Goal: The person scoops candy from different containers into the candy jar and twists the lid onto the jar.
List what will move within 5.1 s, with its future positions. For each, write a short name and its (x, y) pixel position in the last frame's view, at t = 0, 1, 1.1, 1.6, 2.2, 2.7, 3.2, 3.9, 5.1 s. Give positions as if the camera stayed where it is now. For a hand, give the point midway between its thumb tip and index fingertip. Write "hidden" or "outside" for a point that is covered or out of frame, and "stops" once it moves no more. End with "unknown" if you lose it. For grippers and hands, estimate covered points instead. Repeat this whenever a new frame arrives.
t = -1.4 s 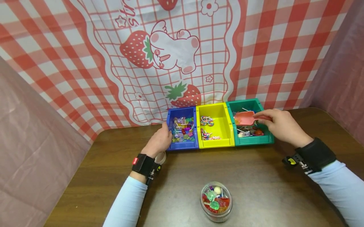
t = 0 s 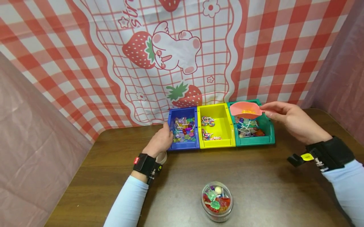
pink plastic scoop: (248, 110) (232, 178) (232, 179) (233, 181) (235, 173) (237, 130) (259, 132) (254, 131) (252, 130)
yellow lollipop: (248, 112) (233, 176) (229, 181) (222, 197) stops
left hand: (174, 127) (174, 127) (174, 127) (174, 128) (174, 127) (174, 127) (173, 127) (173, 127) (176, 143)
right hand: (265, 111) (246, 164) (246, 166) (246, 169) (249, 161) (257, 130) (272, 129) (258, 142) (256, 145)

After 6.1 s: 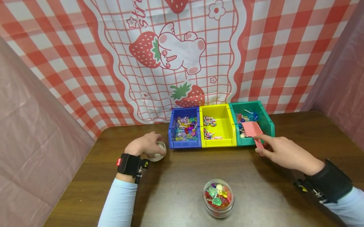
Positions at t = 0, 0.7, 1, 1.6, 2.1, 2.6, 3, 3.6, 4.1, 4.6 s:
round white jar lid: (156, 151) (184, 145) (204, 155) (220, 174) (221, 192) (219, 194) stops
left hand: (168, 147) (193, 141) (208, 151) (212, 178) (211, 197) (217, 200) (219, 185) (220, 195) (220, 196) (217, 197)
right hand: (257, 145) (257, 145) (257, 145) (258, 145) (258, 145) (258, 145) (259, 142) (248, 158) (217, 202) (214, 202)

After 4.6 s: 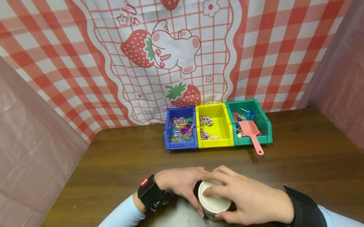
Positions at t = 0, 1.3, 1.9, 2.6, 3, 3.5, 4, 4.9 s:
right hand: (212, 206) (209, 204) (221, 212) (214, 210) (215, 213) (216, 213) (211, 209) (215, 210)

